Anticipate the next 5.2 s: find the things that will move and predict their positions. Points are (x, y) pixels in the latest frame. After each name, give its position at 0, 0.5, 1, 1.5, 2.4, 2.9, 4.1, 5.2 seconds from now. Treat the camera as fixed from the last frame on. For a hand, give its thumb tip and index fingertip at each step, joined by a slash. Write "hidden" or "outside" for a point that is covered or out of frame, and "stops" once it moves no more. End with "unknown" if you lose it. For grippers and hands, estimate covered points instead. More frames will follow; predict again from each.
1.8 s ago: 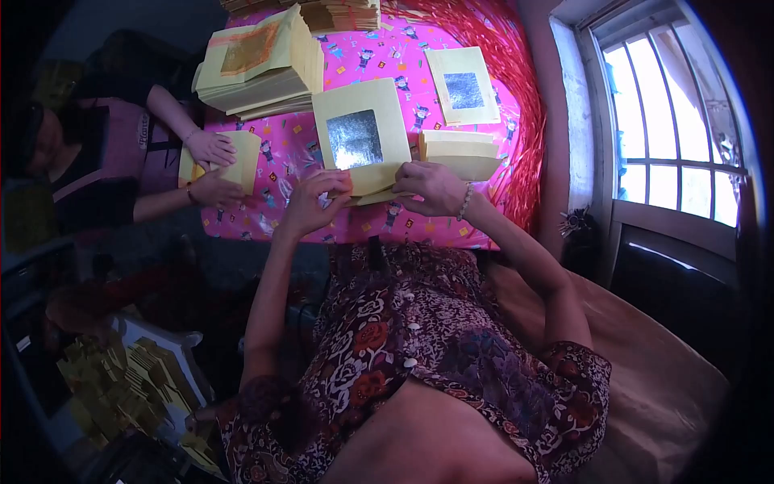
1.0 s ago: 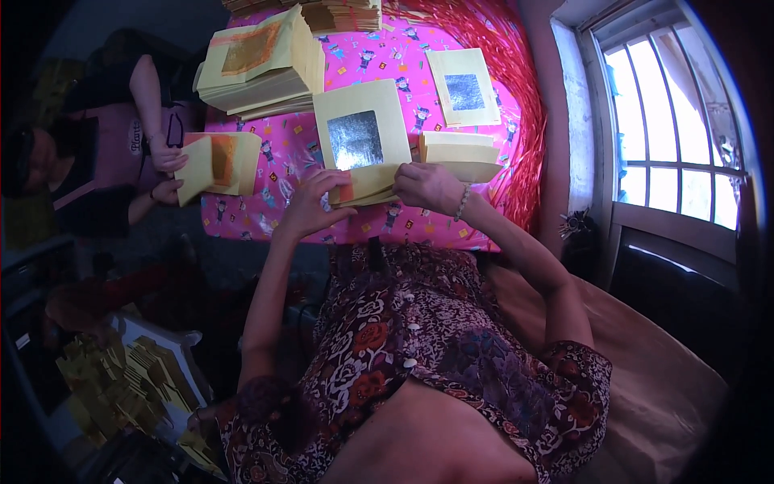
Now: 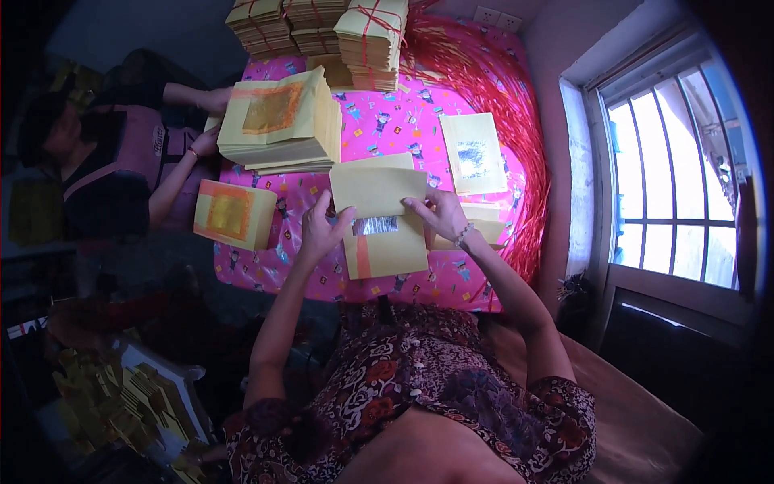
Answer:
yellow joss paper sheets with silver foil: (377, 192) (374, 180) (374, 181) (375, 180) (379, 182) (379, 179) (469, 231) (464, 226)
left hand: (353, 209)/(342, 199) (351, 202)/(338, 192) (353, 204)/(335, 191) (376, 204)/(361, 201) (363, 197)/(353, 197) (343, 187)/(329, 182) (437, 259)/(442, 241) (444, 280)/(448, 256)
right hand: (405, 205)/(418, 207) (400, 187)/(417, 198) (400, 190)/(420, 193) (398, 187)/(412, 184) (389, 215)/(394, 204) (386, 208)/(389, 203) (479, 230)/(479, 221) (472, 228)/(483, 225)

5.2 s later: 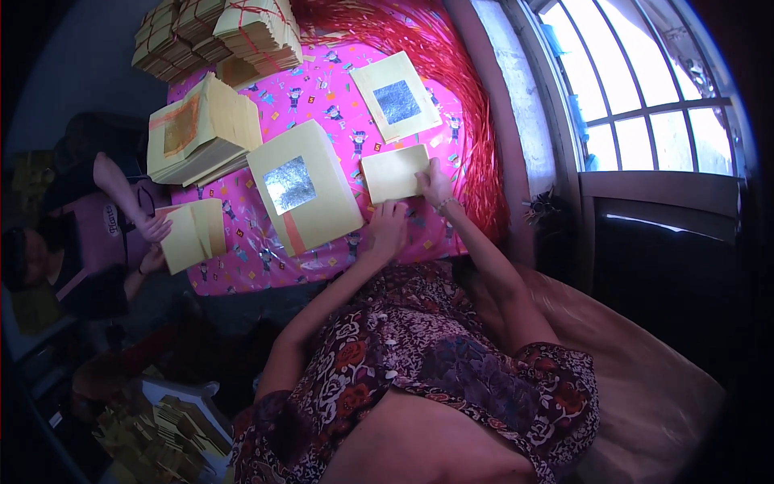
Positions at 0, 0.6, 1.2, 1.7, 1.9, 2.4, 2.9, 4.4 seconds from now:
yellow joss paper sheets with silver foil: (302, 186) (302, 186) (302, 186) (302, 186) (302, 186) (288, 195) stops
left hand: (401, 235)/(399, 209) (402, 195)/(388, 170) (404, 198)/(392, 170) (334, 247)/(328, 234) (316, 248)/(304, 227) (311, 250)/(301, 225) (306, 250)/(298, 232) (300, 242)/(299, 235)
right hand: (417, 172)/(428, 166) (405, 182)/(413, 154) (408, 176)/(411, 149) (356, 231)/(344, 208) (355, 233)/(342, 212) (346, 220)/(350, 211) (342, 214)/(348, 207) (343, 211)/(349, 209)

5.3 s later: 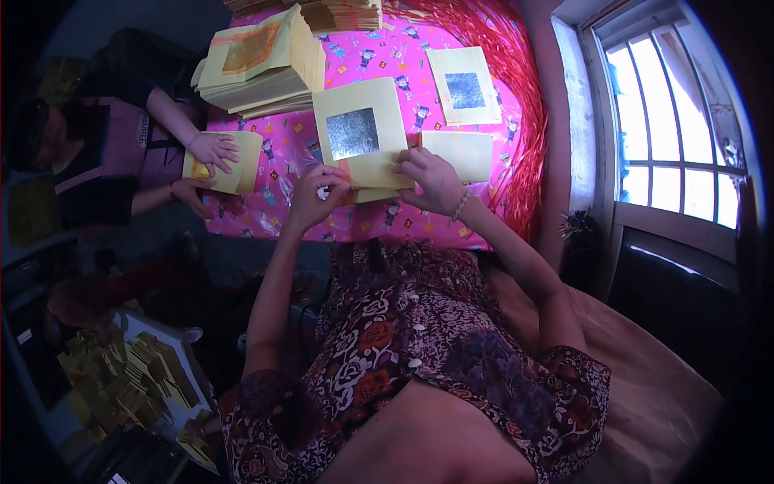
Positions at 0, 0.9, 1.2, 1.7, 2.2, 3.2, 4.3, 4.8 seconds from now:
yellow joss paper sheets with silver foil: (360, 134) (360, 125) (357, 112) (360, 114) (360, 114) (360, 111) (360, 111) (357, 104)
left hand: (346, 188)/(346, 184) (337, 149)/(333, 145) (335, 129)/(330, 127) (336, 126)/(321, 120) (336, 127)/(317, 118) (359, 141)/(335, 129) (354, 134)/(334, 123) (326, 124)/(307, 125)
right hand: (400, 194)/(400, 175) (397, 146)/(398, 129) (391, 127)/(402, 122) (391, 125)/(410, 128) (391, 127)/(409, 127) (375, 138)/(380, 131) (380, 141)/(383, 125) (375, 136)/(377, 132)

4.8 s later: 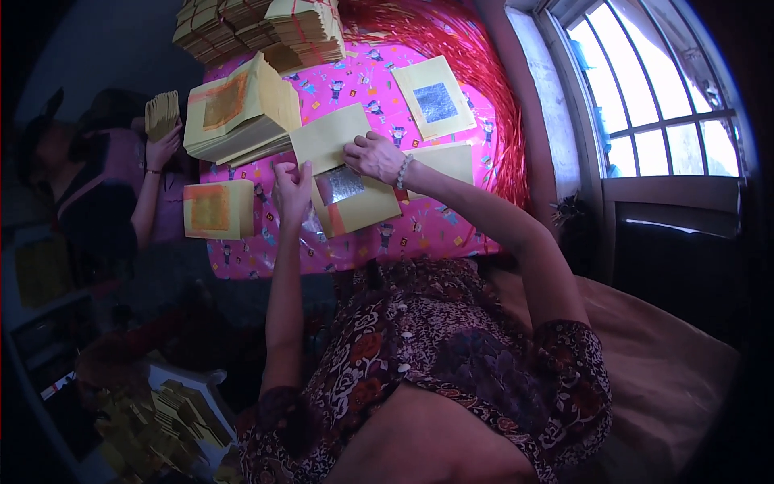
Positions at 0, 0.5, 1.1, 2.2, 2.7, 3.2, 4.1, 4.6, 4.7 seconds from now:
yellow joss paper sheets with silver foil: (331, 138) (393, 128) (438, 164) (438, 168) (436, 168) stops
left hand: (307, 162)/(290, 167) (352, 151)/(338, 138) (428, 218)/(422, 189) (433, 210)/(430, 185) (426, 202)/(426, 185) (442, 218)/(441, 186) (346, 234)/(336, 208) stops
right hand: (354, 166)/(355, 162) (423, 135)/(423, 127) (456, 170)/(456, 165) (455, 174)/(463, 168) (456, 175)/(467, 163) (467, 165)/(481, 154) (391, 220)/(384, 195) stops

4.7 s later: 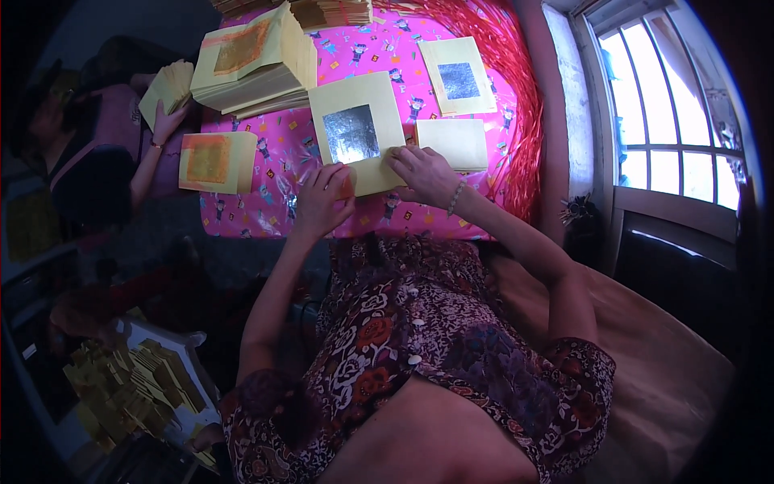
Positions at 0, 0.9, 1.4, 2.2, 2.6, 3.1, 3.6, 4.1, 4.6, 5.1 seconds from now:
yellow joss paper sheets with silver foil: (358, 134) (359, 133) (358, 133) (357, 132) (358, 132) (359, 130) (356, 124) (354, 110) stops
left hand: (348, 197)/(348, 169) (347, 198)/(348, 170) (345, 199)/(346, 171) (343, 196)/(345, 168) (345, 194)/(349, 169) (340, 203)/(336, 160) (331, 148)/(331, 142) (327, 127)/(317, 128) (324, 123)/(317, 123) (329, 119)/(317, 119)
right hand: (396, 193)/(392, 160) (398, 189)/(391, 158) (387, 194)/(384, 159) (372, 194)/(369, 168) (375, 195)/(370, 169) (372, 177)/(370, 165) (398, 156)/(382, 136) (383, 111)/(402, 119) (383, 106)/(402, 116) (381, 108)/(404, 109)

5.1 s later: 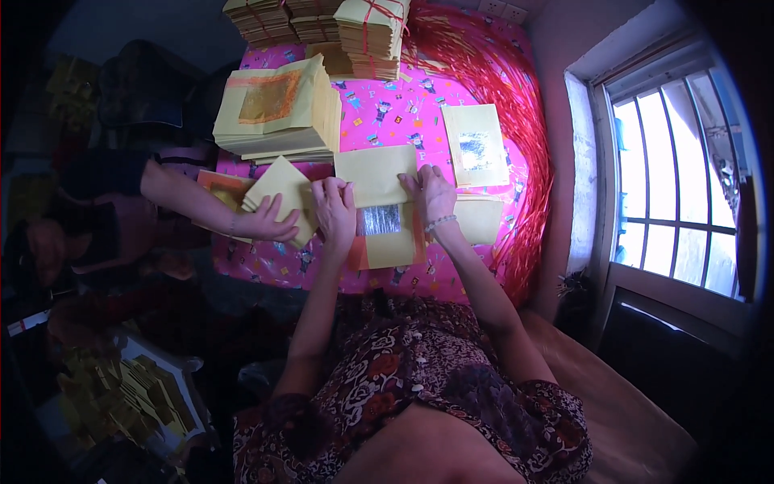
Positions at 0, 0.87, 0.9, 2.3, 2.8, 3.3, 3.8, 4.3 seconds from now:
yellow joss paper sheets with silver foil: (376, 177) (378, 171) (378, 171) (371, 164) (464, 195) (453, 208) stops
left hand: (350, 184)/(339, 183) (373, 196)/(368, 189) (374, 195)/(368, 188) (343, 173)/(327, 165) (441, 208)/(436, 194) (435, 220)/(418, 210) (428, 220)/(409, 207) (441, 236)/(446, 210)
right hand: (402, 178)/(423, 180) (387, 198)/(401, 195) (387, 199)/(401, 196) (385, 196)/(392, 181) (492, 204)/(488, 201) (475, 215)/(481, 212) stops

